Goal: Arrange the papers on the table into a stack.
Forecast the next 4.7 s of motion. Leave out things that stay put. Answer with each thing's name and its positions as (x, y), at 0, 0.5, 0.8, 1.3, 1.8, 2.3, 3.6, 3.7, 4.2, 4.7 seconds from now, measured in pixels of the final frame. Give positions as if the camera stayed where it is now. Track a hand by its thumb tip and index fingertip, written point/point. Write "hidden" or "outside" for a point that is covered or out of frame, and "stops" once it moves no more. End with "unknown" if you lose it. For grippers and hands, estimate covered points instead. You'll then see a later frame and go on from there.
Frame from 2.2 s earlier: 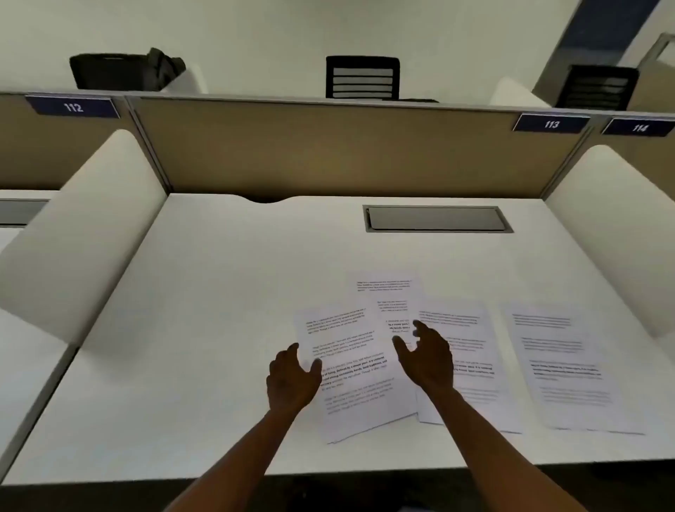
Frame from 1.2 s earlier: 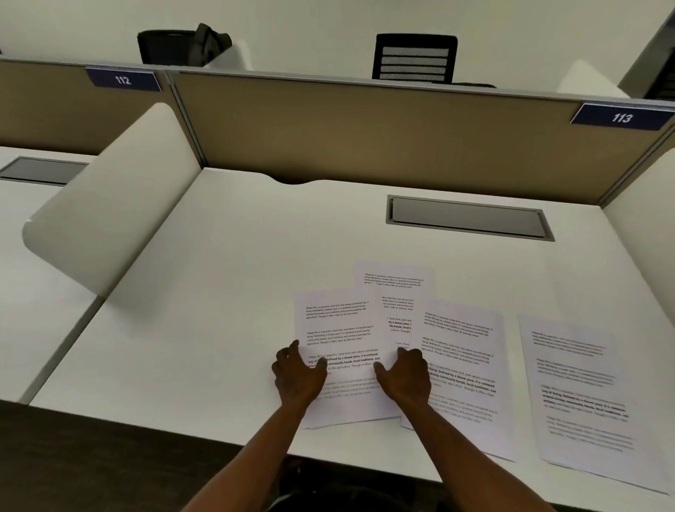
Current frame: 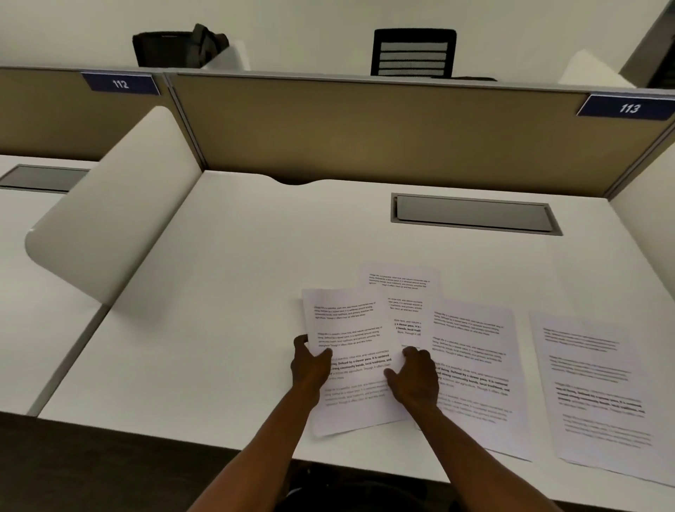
printed paper sheets: (351, 357) (350, 347) (391, 351) (478, 366) (504, 373) (490, 375) (494, 368) (497, 361) (454, 340) (423, 324)
printed paper sheets: (472, 373) (472, 373) (472, 373) (472, 373) (472, 373) (438, 348) hidden hidden hidden hidden
left hand: (326, 350)/(314, 336) (315, 347)/(309, 318) (354, 348)/(348, 320) (401, 352)/(410, 363) (426, 377)/(411, 354) (447, 377)/(417, 359) (462, 368)/(461, 338) (463, 364)/(463, 333) (410, 329)/(395, 304) (386, 336)/(362, 316)
right hand: (385, 368)/(405, 349) (442, 364)/(456, 359) (465, 343)/(432, 358) (511, 387)/(514, 369) (534, 397)/(537, 380) (522, 383)/(540, 373) (503, 373)/(542, 363) (513, 362)/(533, 357) (488, 335)/(497, 312) (456, 328)/(467, 309)

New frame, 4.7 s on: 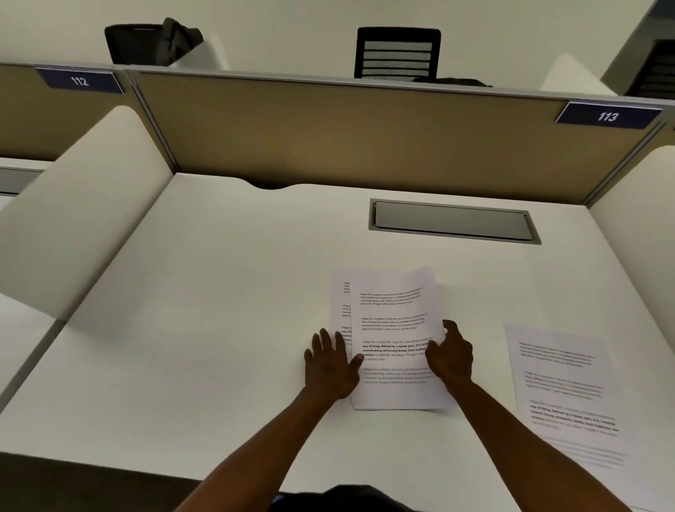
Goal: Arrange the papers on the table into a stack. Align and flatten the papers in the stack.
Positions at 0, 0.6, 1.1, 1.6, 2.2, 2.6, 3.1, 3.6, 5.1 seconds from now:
printed paper sheets: (397, 341) (371, 334) (369, 334) (371, 333) (379, 334) (400, 343) (396, 351) (393, 359) (427, 338)
left hand: (358, 354)/(334, 331) (353, 355)/(331, 326) (354, 352)/(330, 321) (351, 328)/(315, 317) (357, 333)/(350, 300) (361, 339)/(377, 314) unknown
right hand: (430, 344)/(442, 324) (399, 345)/(420, 318) (397, 342)/(420, 313) (398, 341)/(420, 311) (393, 338)/(417, 320) (432, 331)/(437, 311) unknown

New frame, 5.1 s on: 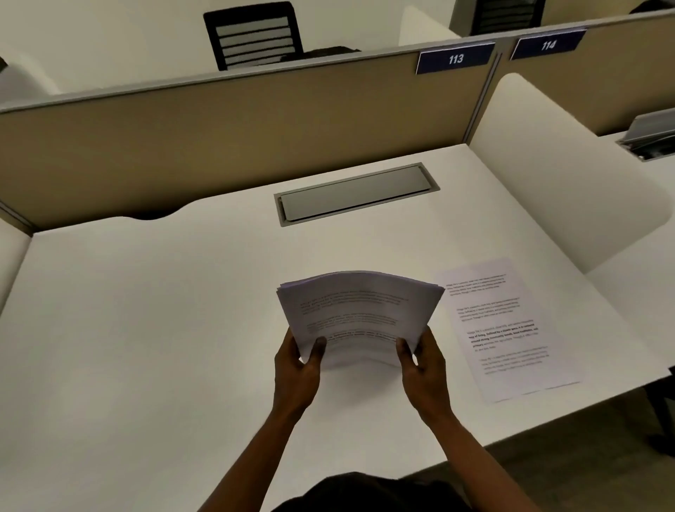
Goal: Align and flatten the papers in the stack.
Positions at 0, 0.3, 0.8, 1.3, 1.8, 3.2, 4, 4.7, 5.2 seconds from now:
printed paper sheets: (360, 320) (383, 325) (477, 329) (500, 330) (506, 326) (475, 346) (451, 347) (316, 325) (299, 324)
left hand: (320, 339)/(313, 321) (340, 330)/(336, 311) (452, 332)/(443, 313) (490, 335)/(463, 319) (506, 332)/(466, 310) (451, 338)/(432, 329) (413, 332)/(400, 309) (276, 343)/(259, 315) (259, 342)/(245, 320)
right hand: (398, 338)/(403, 316) (428, 332)/(426, 325) (520, 318)/(529, 304) (535, 318)/(548, 306) (538, 312)/(550, 304) (500, 330)/(501, 311) (478, 336)/(482, 315) (354, 310)/(349, 294) (345, 317)/(336, 309)

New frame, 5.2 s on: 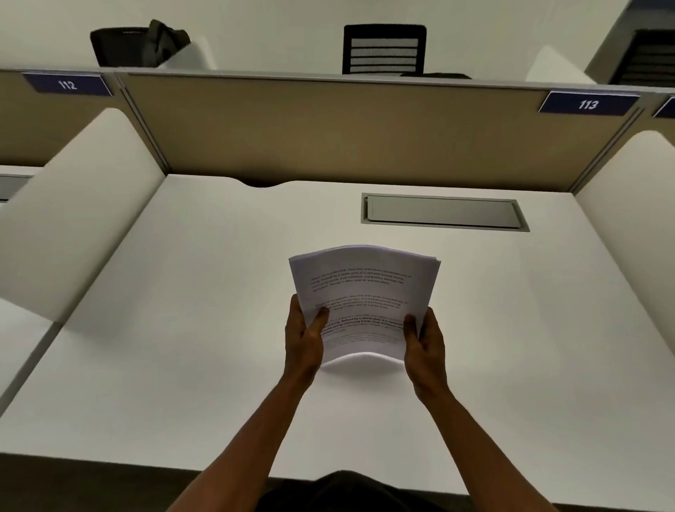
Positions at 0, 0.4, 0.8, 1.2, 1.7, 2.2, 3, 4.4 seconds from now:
printed paper sheets: (364, 306) (371, 314) (373, 318) (362, 306) (361, 312) (349, 333) (350, 329) (350, 339)
left hand: (325, 310)/(318, 287) (320, 324)/(325, 316) (316, 329)/(324, 318) (312, 314)/(295, 291) (308, 288)/(320, 266) (285, 305)/(301, 301) (286, 312)/(301, 303) (275, 337)/(286, 324)
right hand: (407, 315)/(402, 304) (414, 326)/(409, 318) (413, 330)/(409, 321) (415, 296)/(408, 294) (390, 290)/(375, 281) (414, 328)/(411, 320) (413, 328)/(409, 325) (413, 345)/(409, 333)

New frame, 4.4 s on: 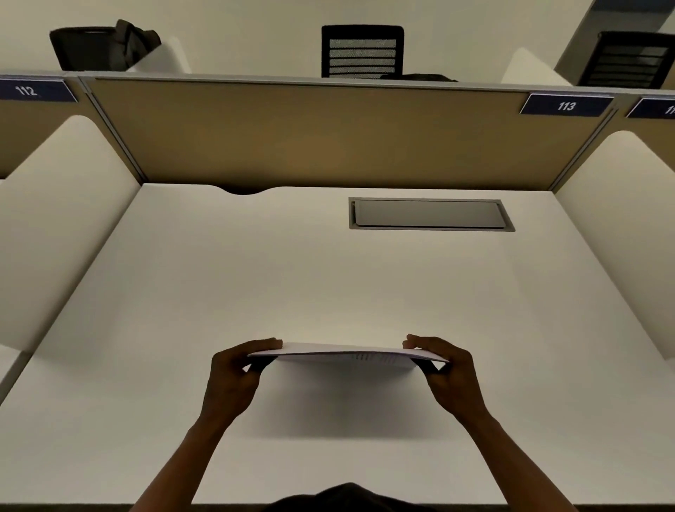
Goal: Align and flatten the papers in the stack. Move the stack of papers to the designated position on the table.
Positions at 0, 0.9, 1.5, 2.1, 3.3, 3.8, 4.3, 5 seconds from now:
printed paper sheets: (348, 354) (347, 359) (349, 342) (347, 329) (378, 323) (359, 328) (348, 334) (345, 331)
left hand: (269, 356)/(280, 343) (274, 346)/(282, 339) (272, 334)/(281, 321) (277, 333)/(280, 318) (307, 335)/(276, 270) (318, 295)/(315, 244) (282, 295)/(299, 288) (280, 294)/(282, 284)
right hand: (413, 356)/(408, 345) (414, 356)/(406, 343) (415, 333)/(417, 319) (414, 334)/(410, 319) (421, 279)/(409, 278) (376, 287)/(364, 282) (392, 327)/(382, 314) (396, 309)/(392, 301)

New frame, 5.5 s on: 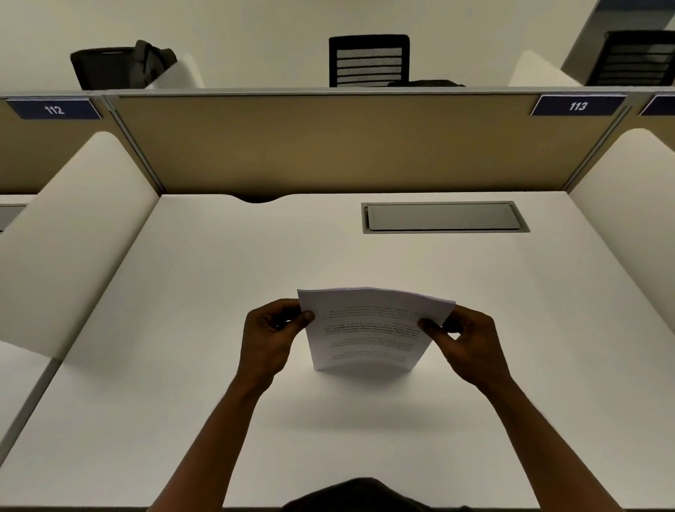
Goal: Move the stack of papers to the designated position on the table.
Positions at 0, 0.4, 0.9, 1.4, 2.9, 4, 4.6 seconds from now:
printed paper sheets: (369, 329) (366, 331) (362, 331) (364, 325) (358, 322) (354, 329) (353, 333)
left hand: (310, 314)/(314, 304) (304, 314)/(306, 301) (301, 313)/(301, 300) (302, 313)/(302, 299) (280, 276)/(284, 266) (282, 324)/(287, 318) (282, 325)/(287, 317)
right hand: (420, 320)/(421, 310) (419, 320)/(422, 310) (420, 325)/(423, 318) (420, 320)/(421, 314) (427, 334)/(427, 313) (413, 336)/(416, 324) (414, 330)/(415, 324)

